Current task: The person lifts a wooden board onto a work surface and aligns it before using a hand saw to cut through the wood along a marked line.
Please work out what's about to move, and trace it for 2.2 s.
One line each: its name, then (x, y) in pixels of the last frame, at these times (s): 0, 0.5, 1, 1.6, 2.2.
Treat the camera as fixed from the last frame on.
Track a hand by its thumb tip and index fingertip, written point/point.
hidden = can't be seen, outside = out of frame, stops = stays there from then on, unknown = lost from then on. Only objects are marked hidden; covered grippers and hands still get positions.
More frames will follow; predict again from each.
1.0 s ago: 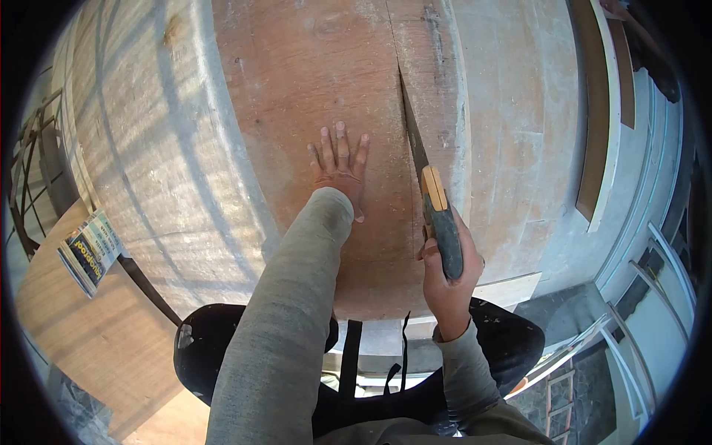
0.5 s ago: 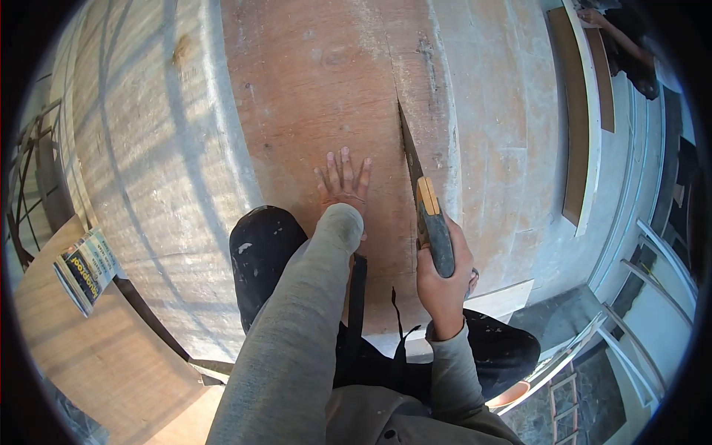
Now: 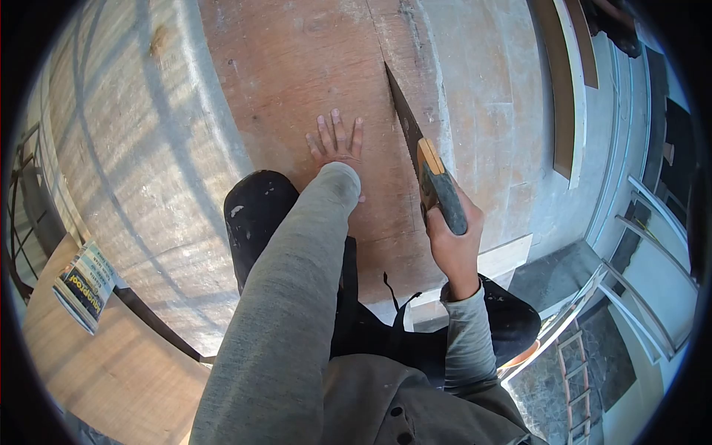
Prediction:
hand saw with black and orange handle: (425, 150) (428, 196) (434, 233) (422, 166) (436, 227)
right hand: (434, 223)/(435, 190) (439, 259)/(446, 223) (439, 305)/(447, 266) (428, 233)/(433, 199) (443, 291)/(452, 253)

